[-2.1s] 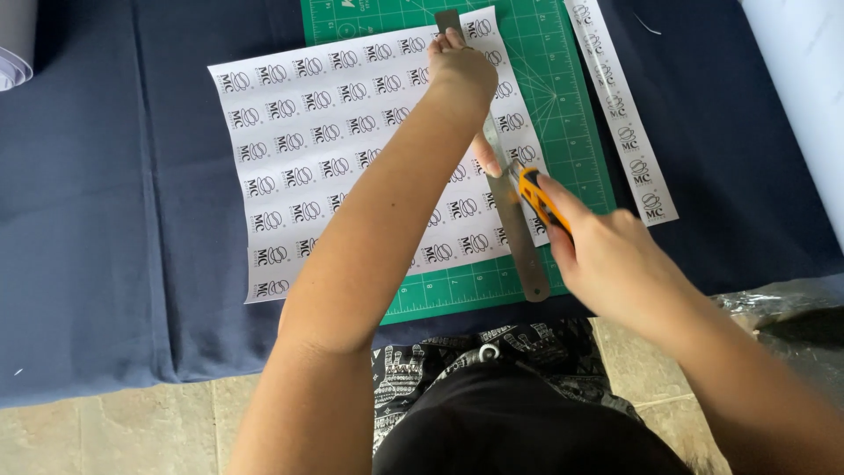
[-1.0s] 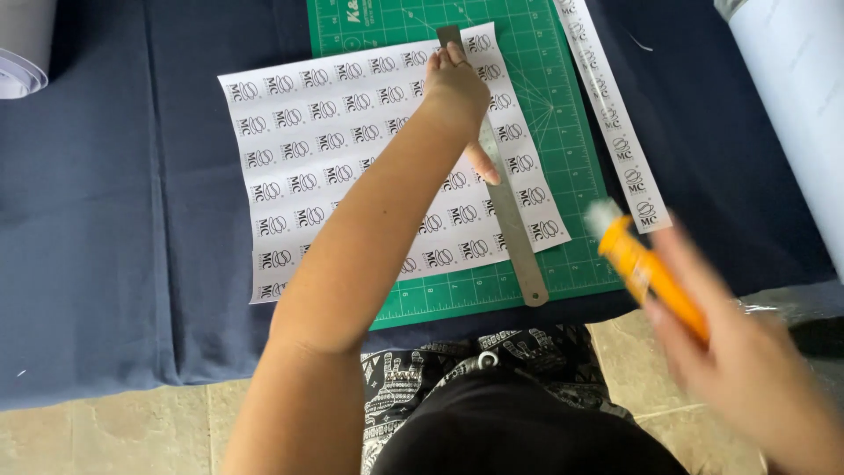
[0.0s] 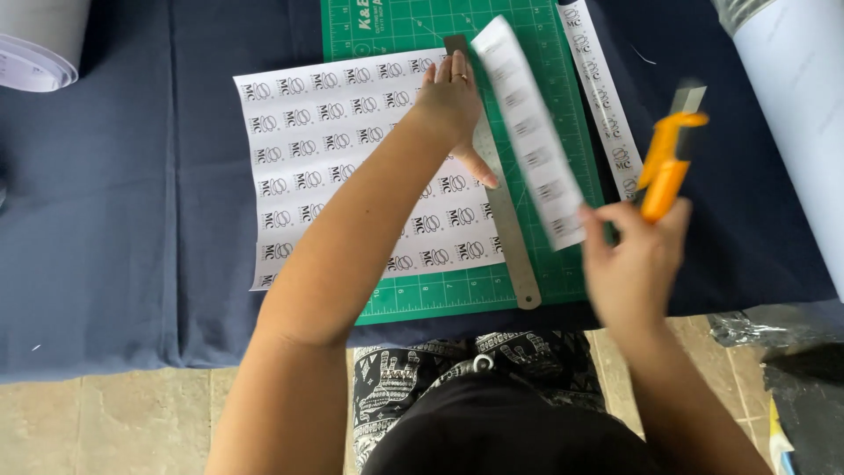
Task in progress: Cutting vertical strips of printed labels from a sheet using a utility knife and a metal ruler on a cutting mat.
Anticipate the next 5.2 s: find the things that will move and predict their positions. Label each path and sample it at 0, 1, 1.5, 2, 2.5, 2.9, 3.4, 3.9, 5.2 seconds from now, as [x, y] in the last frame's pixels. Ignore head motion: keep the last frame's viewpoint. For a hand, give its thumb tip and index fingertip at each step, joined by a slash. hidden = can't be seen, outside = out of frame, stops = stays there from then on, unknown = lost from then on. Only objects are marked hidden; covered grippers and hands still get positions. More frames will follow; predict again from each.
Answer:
orange and black utility knife: [666, 165] [551, 172] [523, 250] [521, 262] [520, 263] [598, 243] [581, 231] [579, 231] [629, 121]
printed label sheet: [369, 168] [400, 153] [409, 158] stops
printed label strip: [530, 135] [574, 122] stops
left hand: [491, 195]/[471, 65] [498, 187]/[463, 79] [498, 196]/[472, 83] stops
right hand: [580, 211]/[596, 218] [539, 217]/[533, 183] [510, 297]/[509, 262] [505, 299]/[509, 269] [506, 300]/[514, 278] [532, 290]/[563, 251] [522, 290]/[567, 242] [523, 290]/[567, 244] [581, 191]/[580, 135]

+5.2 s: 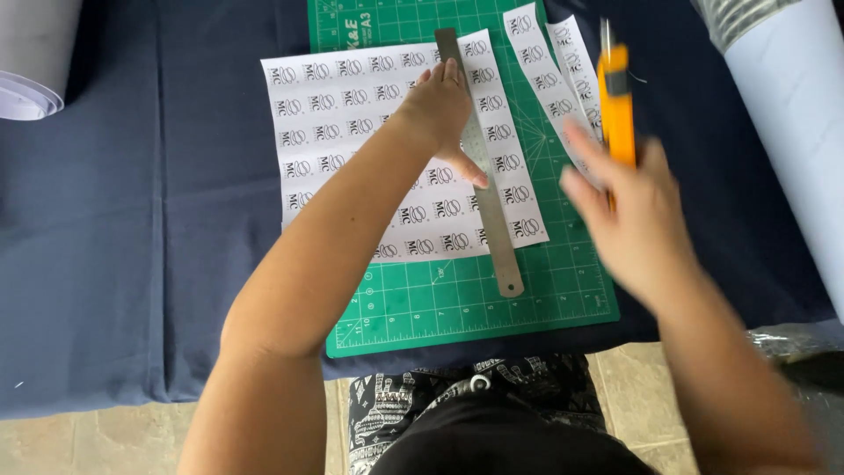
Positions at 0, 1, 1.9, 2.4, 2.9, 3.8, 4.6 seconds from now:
orange and black utility knife: [616, 106] [484, 51] [482, 69] [490, 90] [505, 146] [544, 277] [509, 73]
left hand: [480, 197]/[463, 74] [476, 187]/[467, 74] [488, 193]/[466, 83] [485, 193]/[466, 79] [488, 193]/[461, 94] [491, 192]/[452, 106] [487, 193]/[465, 81]
right hand: [569, 178]/[568, 122] [493, 72]/[477, 26] [493, 87]/[478, 44] [501, 112]/[484, 67] [514, 170]/[498, 116] [559, 323]/[539, 250] [514, 101]/[504, 45]

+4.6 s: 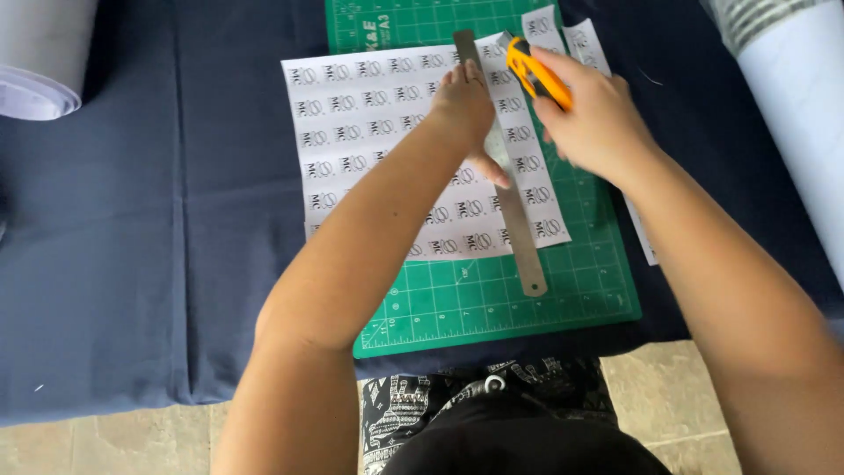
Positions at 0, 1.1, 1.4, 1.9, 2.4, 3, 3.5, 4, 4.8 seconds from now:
orange and black utility knife: [537, 75] [500, 51] [503, 62] [525, 120] [560, 217] [625, 260] [644, 183] [536, 205] [535, 208]
metal ruler: [498, 162] [498, 162] [498, 162] [498, 162] [498, 162] [498, 162] [468, 145] [471, 138] [473, 140]
printed label sheet: [419, 153] [419, 153] [419, 153] [419, 153] [419, 153] [419, 153] [414, 132] stops
printed label strip: hidden hidden hidden hidden hidden [517, 119] [529, 79] stops
left hand: [506, 194]/[482, 83] [508, 194]/[488, 92] [498, 190]/[484, 84] [510, 191]/[489, 86] [507, 191]/[477, 88] [507, 190]/[484, 73] [473, 177]/[453, 55] [478, 164]/[448, 52] [483, 167]/[448, 53]
right hand: [543, 103]/[531, 47] [512, 69]/[496, 32] [518, 82]/[499, 44] [536, 144]/[521, 95] [570, 247]/[547, 187] [632, 308]/[613, 220] [595, 239]/[594, 198] [510, 264]/[515, 216] [517, 264]/[514, 223]

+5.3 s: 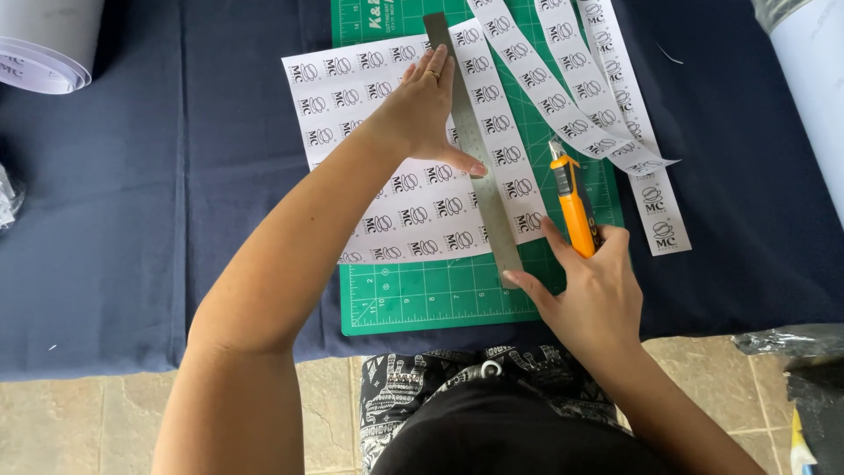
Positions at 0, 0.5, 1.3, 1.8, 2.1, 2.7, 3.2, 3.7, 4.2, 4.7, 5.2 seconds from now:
orange and black utility knife: [572, 203] [574, 204] [572, 204] [569, 205] [590, 103] [478, 42] [473, 43] [479, 60] [495, 106] [520, 172] [540, 243]
right hand: [509, 276]/[548, 224] [515, 273]/[547, 224] [519, 274]/[547, 225] [515, 277]/[545, 226] [560, 172]/[550, 123] [485, 64]/[475, 17] [481, 64]/[469, 17] [488, 83]/[473, 30] [508, 135]/[493, 79] [531, 209]/[513, 149] [557, 289]/[538, 217]

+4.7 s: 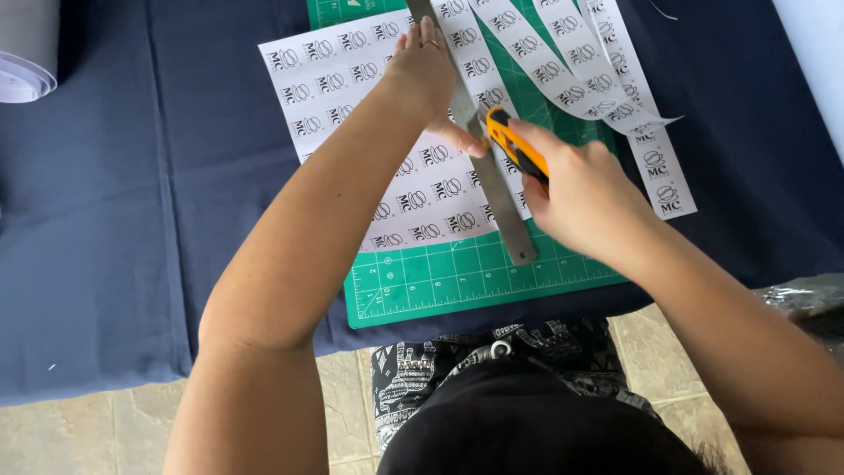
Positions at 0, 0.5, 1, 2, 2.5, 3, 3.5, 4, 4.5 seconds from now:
orange and black utility knife: [518, 146] [544, 218] [571, 277] [561, 121] [657, 95] [486, 224] [534, 215] [497, 272] [497, 275]
metal ruler: [470, 127] [470, 127] [470, 127] [470, 127] [470, 127] [442, 127] [466, 110] [466, 111] [453, 116]
printed label sheet: [400, 125] [400, 125] [400, 125] [400, 125] [400, 125] [384, 134] [414, 125] stops
printed label strip: hidden hidden [494, 108] [493, 104] [572, 65] [565, 61] stops
left hand: [482, 166]/[441, 39] [482, 167]/[440, 41] [481, 167]/[436, 56] [480, 164]/[438, 45] [479, 162]/[440, 32] [451, 142]/[413, 39] [484, 131]/[437, 29] [481, 131]/[431, 27] [469, 132]/[418, 30]
right hand: [533, 184]/[509, 123] [565, 264]/[540, 192] [592, 328]/[569, 254] [524, 184]/[563, 174] [606, 153]/[671, 117] [494, 259]/[501, 206] [533, 249]/[545, 202] [513, 296]/[518, 267] [513, 297]/[509, 247]

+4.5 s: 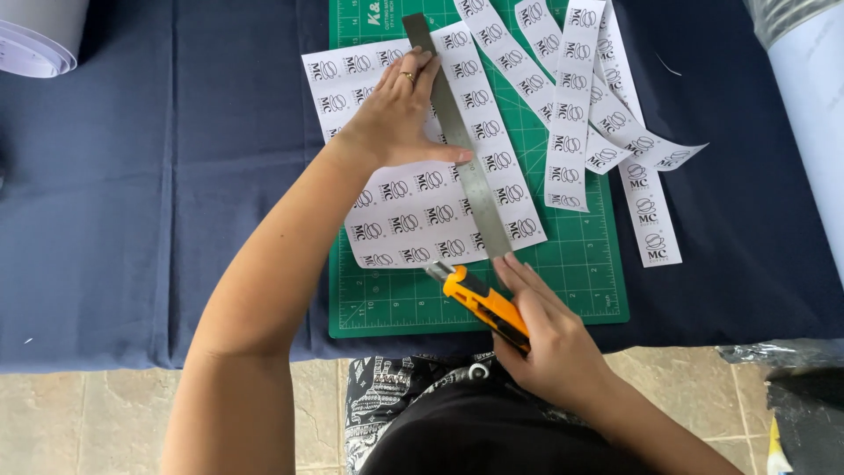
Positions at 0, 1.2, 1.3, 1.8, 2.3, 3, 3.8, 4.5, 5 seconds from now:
orange and black utility knife: [483, 303] [474, 311] [475, 311] [477, 310] [481, 310] [487, 317] [490, 311] [488, 309] [558, 212]
left hand: [472, 160]/[435, 57] [470, 159]/[434, 51] [470, 159]/[434, 52] [470, 158]/[435, 54] [470, 159]/[434, 56] [471, 181]/[436, 54] [472, 180]/[435, 55] [471, 181]/[435, 56] [468, 189]/[438, 61]
right hand: [496, 327]/[497, 278] [487, 332]/[489, 282] [487, 331]/[491, 283] [491, 330]/[492, 274] [493, 330]/[496, 280] [505, 328]/[507, 302] [508, 325]/[507, 284] [510, 324]/[506, 291] [547, 262]/[591, 253]

